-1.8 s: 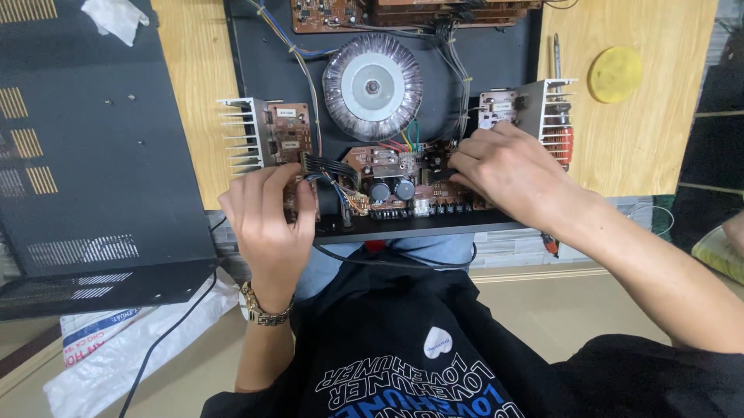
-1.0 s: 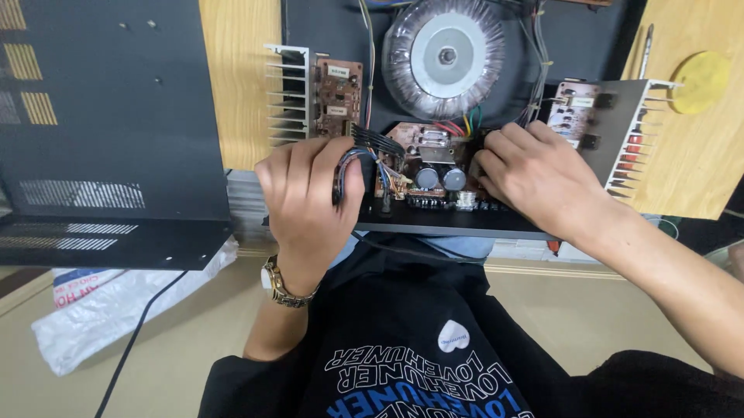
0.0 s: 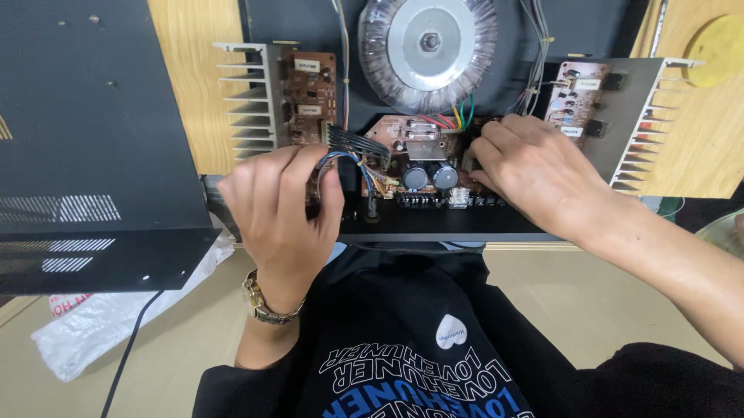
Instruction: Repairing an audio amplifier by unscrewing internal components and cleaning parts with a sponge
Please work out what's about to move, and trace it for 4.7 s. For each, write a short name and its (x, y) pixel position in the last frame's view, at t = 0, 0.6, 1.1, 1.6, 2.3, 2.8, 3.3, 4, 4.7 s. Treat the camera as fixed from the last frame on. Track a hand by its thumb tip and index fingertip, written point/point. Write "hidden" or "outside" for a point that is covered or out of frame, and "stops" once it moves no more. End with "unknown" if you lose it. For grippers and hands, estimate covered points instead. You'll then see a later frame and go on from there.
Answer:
left hand: (329, 163)/(322, 149) (329, 160)/(323, 148) (326, 160)/(322, 149) (325, 160)/(319, 149) (464, 212)/(457, 175) (464, 206)/(450, 190) (459, 196)/(444, 190) (450, 202)/(434, 190) (446, 198)/(431, 188)
right hand: (473, 171)/(494, 164) (484, 160)/(495, 171) (480, 168)/(485, 163) (516, 159)/(473, 157) (466, 178)/(481, 149) (470, 175)/(495, 158) (478, 180)/(503, 171) (486, 173)/(515, 181) (477, 170)/(508, 172)

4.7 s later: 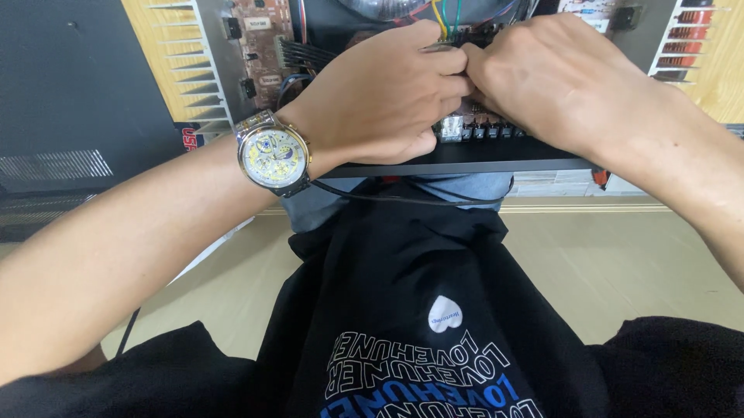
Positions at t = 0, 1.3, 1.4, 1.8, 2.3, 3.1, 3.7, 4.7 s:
left hand: (435, 117)/(419, 107) (439, 130)/(430, 108) (440, 127)/(430, 110) (436, 129)/(424, 112) (435, 130)/(437, 105) (435, 127)/(451, 111) (448, 110)/(431, 111) (268, 131)/(272, 104)
right hand: (478, 87)/(516, 84) (489, 82)/(499, 77) (497, 78)/(496, 75) (502, 75)/(489, 75) (504, 70)/(488, 73) (501, 76)/(490, 76) (500, 73)/(508, 90) (484, 81)/(502, 83)

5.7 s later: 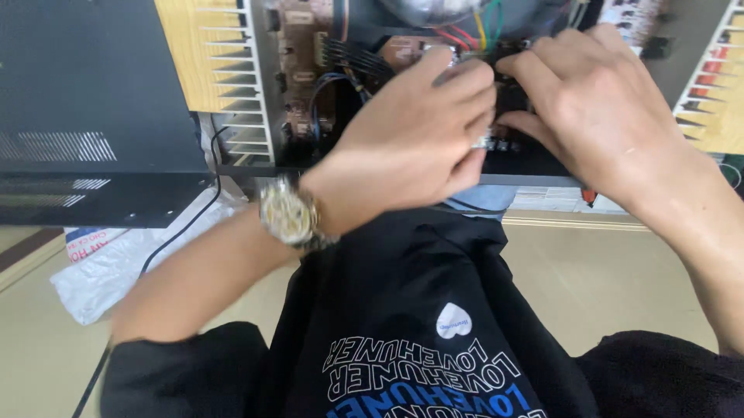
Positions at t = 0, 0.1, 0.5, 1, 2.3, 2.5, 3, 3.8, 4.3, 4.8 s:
left hand: (491, 149)/(468, 106) (495, 147)/(466, 119) (498, 138)/(475, 123) (492, 141)/(464, 128) (476, 151)/(466, 132) (475, 147)/(463, 136) (474, 146)/(465, 131) (422, 139)/(478, 81) (321, 242)/(324, 187) (401, 259)/(398, 214)
right hand: (507, 118)/(510, 67) (507, 124)/(520, 62) (498, 122)/(537, 104) (497, 104)/(535, 105) (518, 115)/(533, 108) (532, 109)/(536, 111) (530, 105)/(522, 104) outside (695, 255)/(670, 256) outside/(723, 408)

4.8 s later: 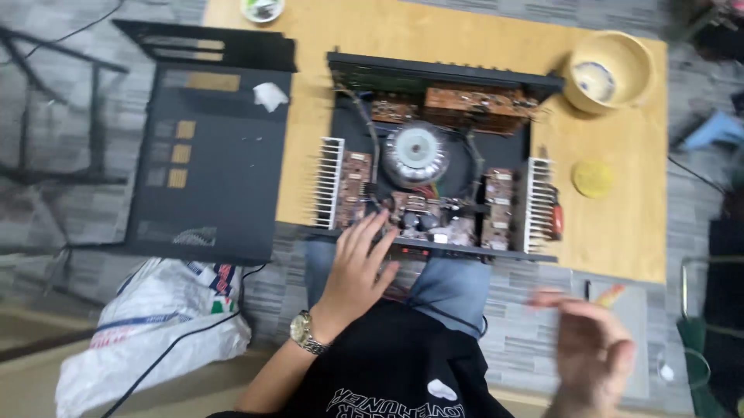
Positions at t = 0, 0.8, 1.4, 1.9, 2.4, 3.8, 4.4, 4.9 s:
left hand: (398, 261)/(398, 231) (337, 269)/(301, 254) (320, 261)/(313, 252) (315, 267)/(310, 261) (315, 268)/(310, 257) (315, 270)/(300, 254) (314, 268)/(303, 254) (311, 275)/(306, 285)
right hand: (628, 347)/(560, 311) (485, 280)/(482, 277) (578, 269)/(573, 272) (525, 175)/(524, 173) (523, 175)/(518, 176) (517, 192)/(513, 195) (526, 177)/(541, 166) (551, 218)/(579, 199)

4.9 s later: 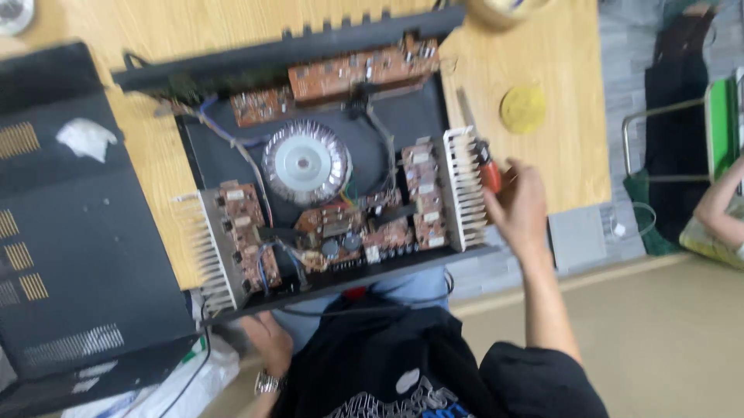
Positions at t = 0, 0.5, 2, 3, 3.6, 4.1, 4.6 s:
left hand: (261, 313)/(261, 323) (259, 310)/(239, 303) outside (284, 312)/(289, 301) (353, 285)/(339, 261) (315, 216)/(307, 205) (296, 166)/(299, 156)
right hand: (485, 190)/(511, 160) (473, 181)/(491, 161) (479, 175)/(497, 154) (478, 177)/(497, 157) (451, 185)/(468, 165) (476, 183)/(496, 162) (474, 179)/(494, 159)

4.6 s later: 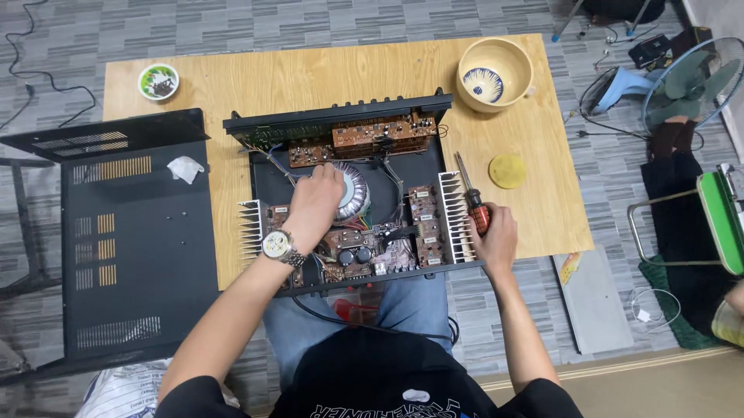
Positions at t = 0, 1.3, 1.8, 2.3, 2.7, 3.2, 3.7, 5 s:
red and black handled screwdriver: (471, 194) (471, 194) (471, 194) (471, 194) (471, 194) (471, 194) (481, 197) (348, 210)
left hand: (327, 191)/(331, 182) (281, 301)/(275, 296) (266, 258)/(270, 254) (251, 247)/(258, 256) (260, 255)/(237, 232) (272, 259)/(272, 241) (274, 232)/(266, 204) (248, 240)/(239, 213)
right hand: (470, 220)/(485, 204) (485, 221)/(484, 210) (502, 218)/(501, 211) (480, 218)/(485, 201) (475, 223)/(487, 208) (475, 226)/(488, 207) (478, 219)/(486, 209) (353, 237)/(358, 210)

